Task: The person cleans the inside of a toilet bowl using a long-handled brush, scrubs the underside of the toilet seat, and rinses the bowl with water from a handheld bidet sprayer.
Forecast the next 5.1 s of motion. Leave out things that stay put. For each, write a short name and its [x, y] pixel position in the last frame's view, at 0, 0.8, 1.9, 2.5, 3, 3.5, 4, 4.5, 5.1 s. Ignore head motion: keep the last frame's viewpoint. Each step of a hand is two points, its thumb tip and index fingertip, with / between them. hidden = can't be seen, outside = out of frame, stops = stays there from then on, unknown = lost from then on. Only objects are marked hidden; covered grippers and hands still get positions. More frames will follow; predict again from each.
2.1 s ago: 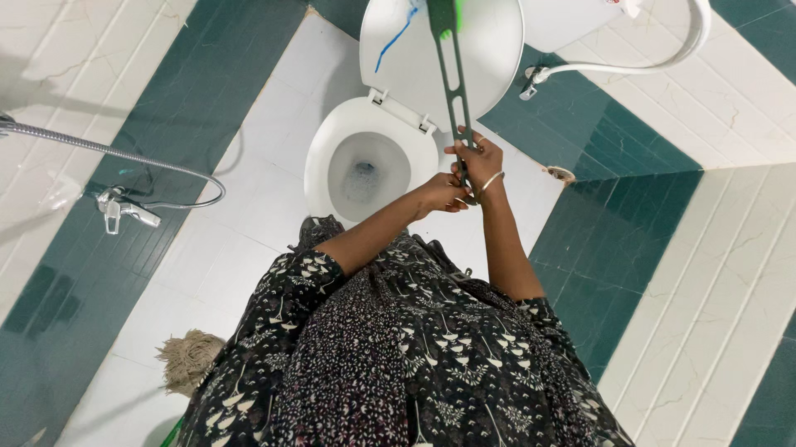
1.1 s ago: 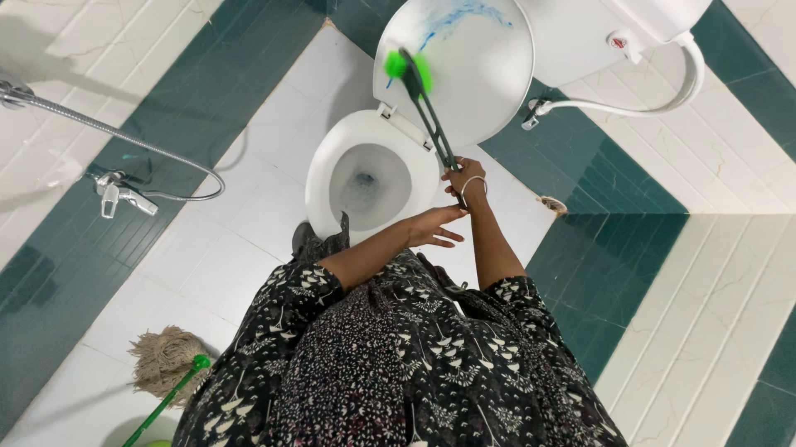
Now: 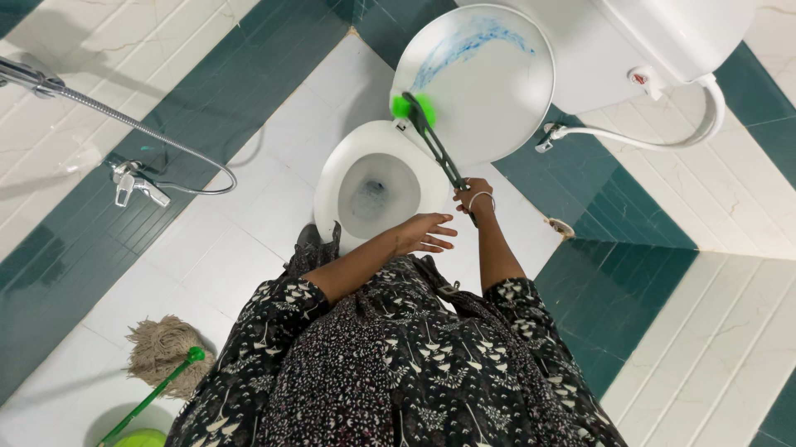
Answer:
long-handled toilet brush with green bristles: [440, 154] [445, 124] [473, 130] [472, 151] [479, 172] [472, 149] [458, 137] [468, 130] [451, 118]
left hand: [445, 216]/[450, 218] [430, 211]/[443, 215] [437, 211]/[449, 218] [444, 211]/[454, 217] [437, 210]/[449, 214] [433, 211]/[445, 215] [433, 214]/[444, 218] [471, 206]/[465, 215] [436, 180]/[433, 198]
right hand: [458, 190]/[460, 184] [475, 170]/[476, 160] [479, 189]/[482, 179] [484, 198]/[488, 189] [490, 212]/[493, 206] [489, 194]/[489, 184] [469, 187]/[471, 182] [456, 191]/[457, 181] [437, 172]/[445, 158]

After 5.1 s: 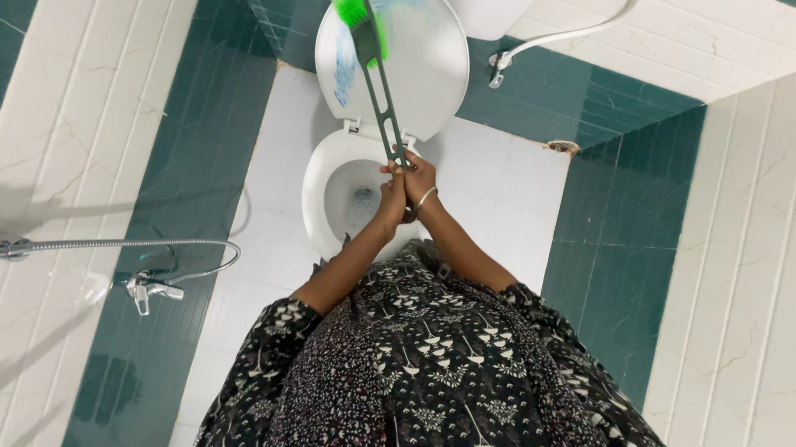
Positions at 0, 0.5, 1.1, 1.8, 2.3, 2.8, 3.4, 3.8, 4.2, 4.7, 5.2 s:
long-handled toilet brush with green bristles: [386, 106] [448, 150] [432, 111] [402, 98] [450, 121] [401, 146] [375, 216] [389, 198] [426, 190] [432, 169] [376, 179]
left hand: [398, 169]/[406, 186] [426, 199]/[417, 204] [421, 196]/[416, 197] [406, 179]/[409, 184] [442, 214]/[435, 201] [425, 201]/[425, 197] [414, 245]/[415, 248] [415, 252]/[414, 254] [420, 250]/[422, 247] [438, 229]/[433, 223] [418, 215]/[407, 214]
right hand: [395, 161]/[398, 145] [429, 178]/[431, 171] [419, 171]/[422, 155] [404, 151]/[409, 132] [439, 172]/[445, 154] [413, 173]/[411, 164] [405, 238]/[404, 231] [407, 229]/[405, 222] [446, 217]/[446, 213] [471, 198]/[473, 189] [402, 201]/[403, 201]

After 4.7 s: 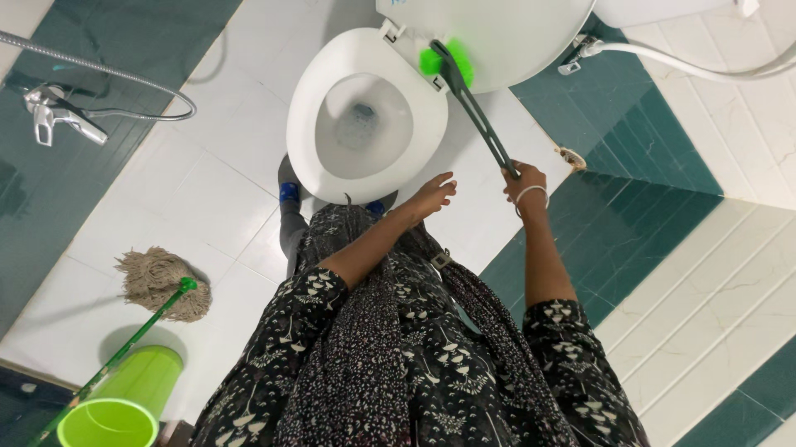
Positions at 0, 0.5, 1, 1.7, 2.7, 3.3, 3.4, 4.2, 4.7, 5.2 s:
long-handled toilet brush with green bristles: [479, 120] [415, 100] [422, 115] [422, 112] [429, 138] [427, 124] [406, 107] [415, 100] [429, 58] [405, 78]
left hand: [453, 186]/[448, 176] [440, 161]/[426, 153] [450, 194]/[429, 159] [454, 192]/[435, 161] [442, 215]/[438, 196] [437, 202]/[430, 182] [424, 188]/[417, 173] [432, 191]/[422, 171] [449, 156]/[441, 130] [437, 150]/[431, 132]
right hand: [502, 171]/[507, 162] [432, 140]/[432, 140] [435, 151]/[431, 147] [438, 148]/[433, 143] [437, 173]/[433, 168] [431, 160]/[429, 154] [415, 147]/[414, 143] [422, 146]/[425, 136] [438, 110]/[441, 96] [418, 115]/[422, 107]

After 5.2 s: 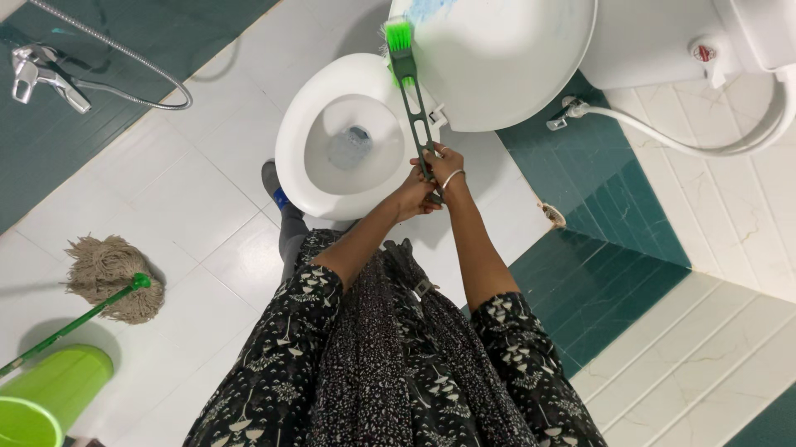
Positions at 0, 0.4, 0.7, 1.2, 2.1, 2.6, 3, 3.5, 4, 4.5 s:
long-handled toilet brush with green bristles: [417, 112] [489, 130] [461, 92] [495, 118] [504, 143] [475, 95] [466, 90] [500, 134] [448, 100] [454, 76]
left hand: [438, 183]/[433, 166] [467, 241]/[466, 217] [454, 194]/[450, 173] [467, 225]/[460, 195] [477, 247]/[471, 217] [464, 199]/[455, 171] [461, 193]/[451, 162] [474, 236]/[469, 203] [464, 186]/[453, 158] [458, 173]/[447, 147]
right hand: [424, 148]/[427, 141] [476, 200]/[477, 187] [457, 158]/[462, 146] [478, 192]/[480, 180] [491, 206]/[491, 197] [471, 166]/[469, 157] [466, 154]/[466, 144] [486, 195]/[489, 184] [456, 152]/[456, 142] [461, 133]/[464, 121]

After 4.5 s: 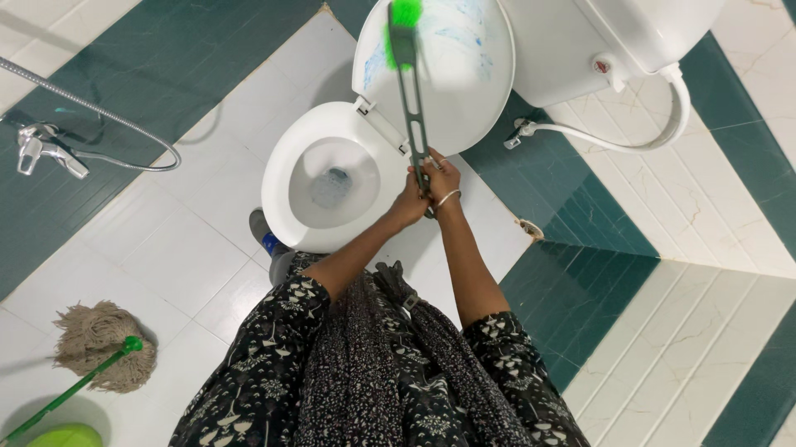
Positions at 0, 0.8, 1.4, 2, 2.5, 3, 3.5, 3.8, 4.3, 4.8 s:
long-handled toilet brush with green bristles: [414, 109] [460, 147] [474, 160] [485, 183] [446, 201] [406, 169] [414, 158] [439, 152] [423, 161] [415, 182]
left hand: [431, 196]/[419, 174] [435, 249]/[427, 219] [437, 250]/[432, 216] [426, 257]/[436, 229] [410, 250]/[411, 236] [402, 228]/[398, 211] [408, 235]/[404, 207] [416, 240]/[414, 214] [408, 243]/[404, 218] [407, 246]/[406, 230]
right hand: [427, 158]/[429, 148] [445, 209]/[452, 195] [457, 216]/[465, 201] [454, 226]/[467, 216] [427, 229]/[433, 222] [404, 199]/[409, 188] [416, 201]/[424, 188] [427, 206]/[434, 193] [419, 207]/[425, 195] [411, 215]/[415, 206]

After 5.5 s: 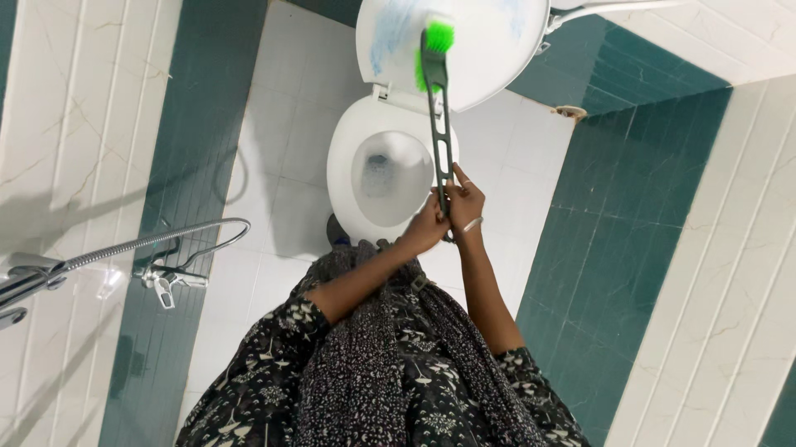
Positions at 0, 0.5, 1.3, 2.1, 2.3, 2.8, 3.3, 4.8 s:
long-handled toilet brush with green bristles: [440, 129] [420, 161] [440, 129] [470, 102] [445, 106] [421, 98] [490, 117] [447, 132]
left hand: [449, 220]/[444, 198] [435, 220]/[433, 207] [446, 224]/[439, 199] [454, 206]/[445, 171] [440, 205]/[436, 175] [446, 180]/[440, 160] [487, 183]/[482, 166] [429, 194]/[426, 188]
right hand: [449, 184]/[455, 167] [430, 193]/[433, 179] [444, 187]/[451, 169] [466, 168]/[474, 148] [441, 165]/[443, 171] [435, 145]/[437, 128] [487, 152]/[490, 142] [467, 160]/[465, 149]

